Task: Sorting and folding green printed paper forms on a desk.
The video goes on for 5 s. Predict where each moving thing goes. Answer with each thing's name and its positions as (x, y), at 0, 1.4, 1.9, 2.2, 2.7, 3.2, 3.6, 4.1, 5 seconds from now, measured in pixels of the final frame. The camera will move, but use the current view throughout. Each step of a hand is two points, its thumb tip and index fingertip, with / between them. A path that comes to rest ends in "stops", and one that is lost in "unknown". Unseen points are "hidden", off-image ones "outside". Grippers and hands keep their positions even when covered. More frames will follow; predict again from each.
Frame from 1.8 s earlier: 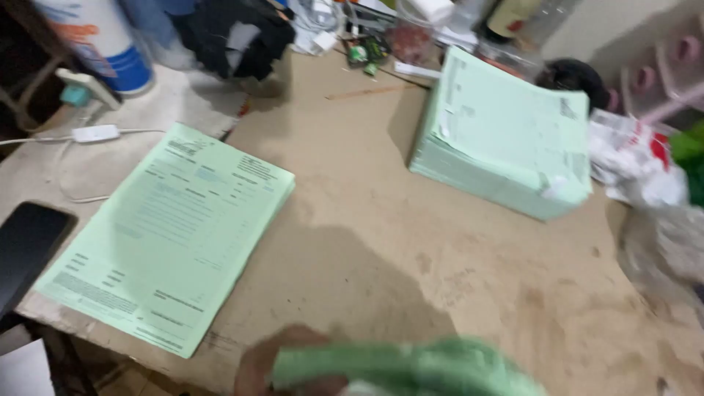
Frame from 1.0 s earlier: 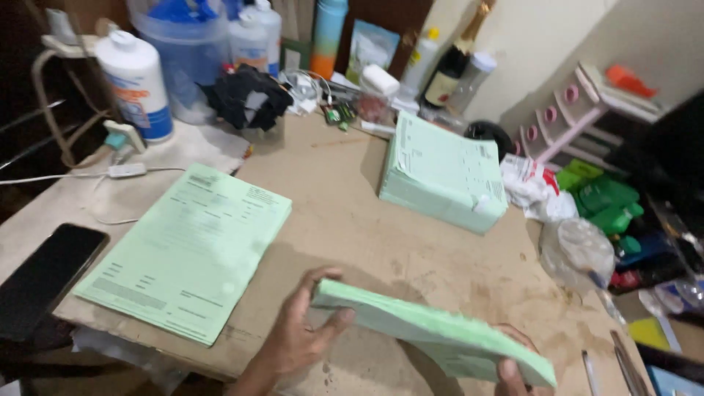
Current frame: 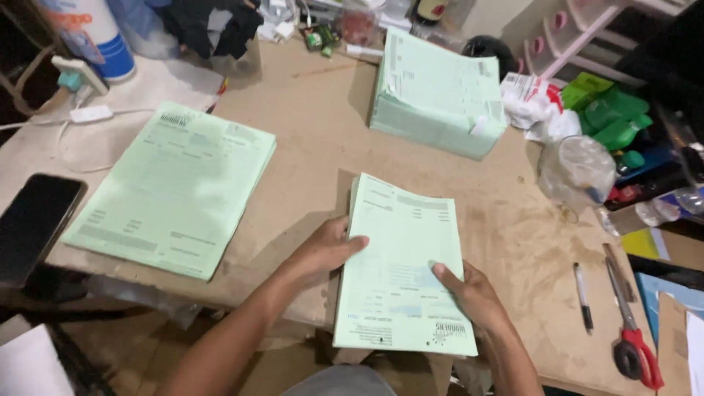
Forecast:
stack of green printed forms: (403, 267) (450, 253) (436, 277) (429, 269) (437, 245) (438, 278) (395, 275) (427, 247) (416, 260)
left hand: (367, 239)/(372, 227) (385, 227)/(378, 211) (383, 222)/(392, 212) (368, 192)/(381, 204) (371, 244)/(352, 162) (404, 249)/(400, 225) (345, 208)/(346, 187) (337, 240)/(328, 201) (347, 234)/(334, 211)

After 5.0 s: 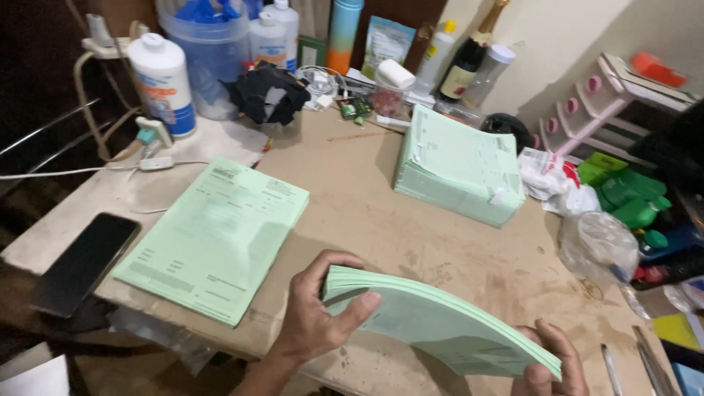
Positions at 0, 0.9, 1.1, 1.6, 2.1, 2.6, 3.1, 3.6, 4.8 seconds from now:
stack of green printed forms: (438, 324) (417, 321) (413, 322) (409, 324) (409, 325) (411, 300) (406, 300) stops
left hand: (376, 295)/(365, 272) (370, 312)/(357, 293) (372, 311)/(360, 294) (370, 306)/(354, 290) (369, 300)/(358, 286) (358, 290)/(343, 279) (351, 298)/(343, 281) (350, 296)/(344, 284) (340, 297)/(335, 280)
right hand: (538, 363)/(540, 326) (451, 312)/(438, 302) (444, 301)/(436, 327) (448, 356)/(440, 302) (461, 337)/(457, 327) (457, 327)/(463, 264) (427, 329)/(454, 279) (424, 331)/(444, 269) (528, 327)/(503, 311)

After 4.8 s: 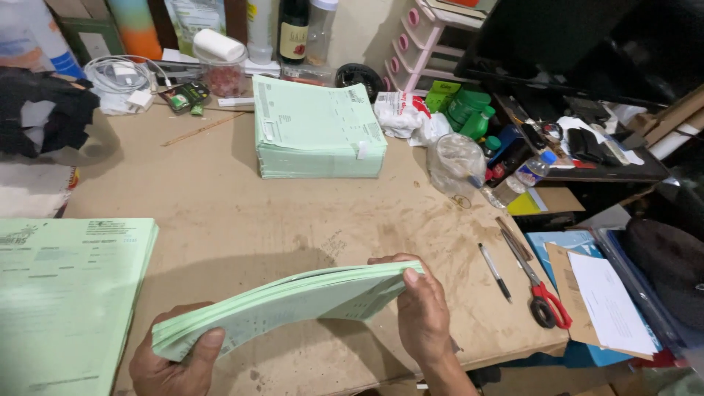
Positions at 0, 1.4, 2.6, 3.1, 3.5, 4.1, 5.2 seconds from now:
left hand: (218, 327)/(209, 311) (237, 329)/(221, 310) (240, 331)/(225, 304) (238, 331)/(224, 306) (238, 330)/(223, 305) (233, 334)/(224, 320) (215, 354)/(203, 335)
right hand: (407, 272)/(385, 264) (377, 292)/(354, 280) (363, 293)/(352, 285) (361, 286)/(338, 271) (361, 285)/(344, 279) (356, 273)/(346, 270) (326, 323)/(327, 273)

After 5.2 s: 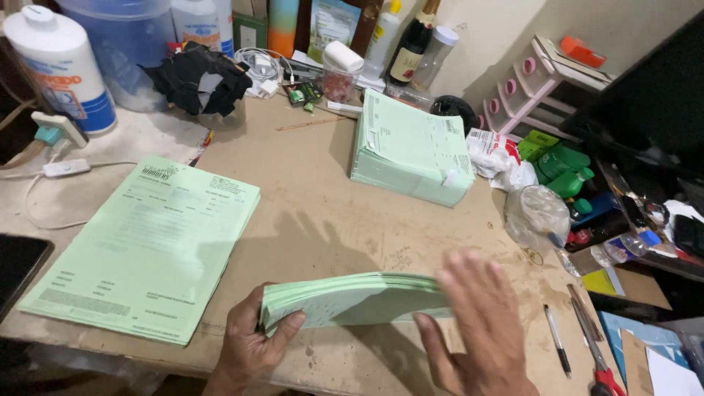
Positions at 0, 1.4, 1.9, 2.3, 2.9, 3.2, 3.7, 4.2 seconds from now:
stack of green printed forms: (368, 300) (363, 305) (364, 312) (367, 313) (371, 310) (383, 324) (384, 315) (404, 314)
left hand: (299, 316)/(291, 296) (307, 308)/(300, 279) (310, 280)/(306, 274) (303, 282)/(313, 274) (319, 281)/(320, 261) (324, 285)/(327, 266) (323, 298)/(313, 261) (311, 326)/(300, 259)
right hand: (416, 321)/(438, 275) (409, 312)/(402, 291) (399, 315)/(391, 278) (402, 314)/(394, 266) (419, 314)/(406, 301) (418, 322)/(408, 293) (412, 311)/(403, 287) (489, 333)/(514, 300)

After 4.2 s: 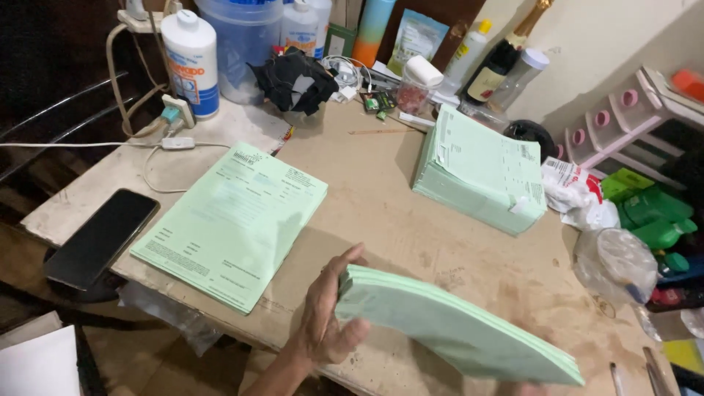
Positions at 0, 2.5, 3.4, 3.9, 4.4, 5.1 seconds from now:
stack of green printed forms: (451, 328) (399, 331) (428, 315) (428, 314) (439, 308) (406, 309)
left hand: (365, 317)/(360, 254) (324, 351)/(326, 342) (382, 302)/(379, 285) (382, 298)/(379, 283) (394, 240)/(376, 206) (355, 289)/(354, 258)
right hand: (539, 370)/(572, 341) (499, 385)/(485, 381) (470, 303)/(448, 304) (457, 289)/(447, 313) (477, 317)/(463, 317) (483, 350)/(430, 351)

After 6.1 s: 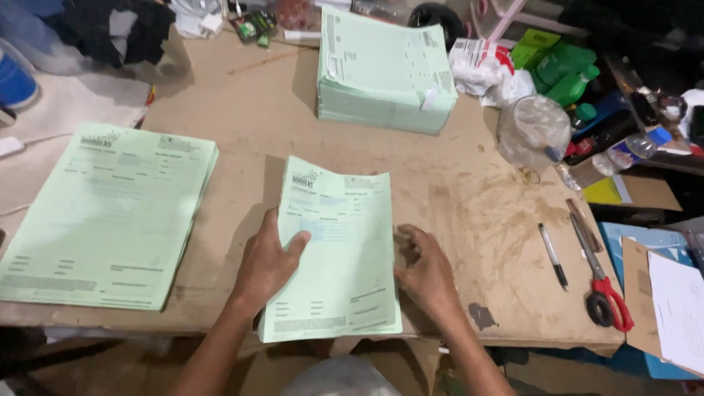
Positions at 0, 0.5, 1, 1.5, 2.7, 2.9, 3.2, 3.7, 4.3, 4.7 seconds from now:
stack of green printed forms: (334, 253) (207, 269) stops
thin sheaf of green printed forms: hidden (316, 246) (254, 157) (189, 147) (348, 241) (344, 268) (340, 267) (328, 258) (317, 280) (324, 274)
left hand: (308, 234)/(287, 215) (292, 271)/(313, 230) (254, 183)/(254, 192) (183, 146)/(160, 167) (341, 298)/(354, 253) (356, 325)/(368, 285) (332, 370)/(328, 328) (310, 330)/(319, 325) (302, 348)/(318, 337) (330, 334)/(352, 332)
right hand: (379, 269)/(399, 228) (347, 252)/(331, 250) (335, 353)/(326, 295) (336, 345)/(336, 317) (378, 272)/(370, 277) (386, 273)/(382, 266) (386, 271)/(377, 257) (388, 244)/(396, 230) (355, 201)/(355, 198) (349, 169)/(365, 185)

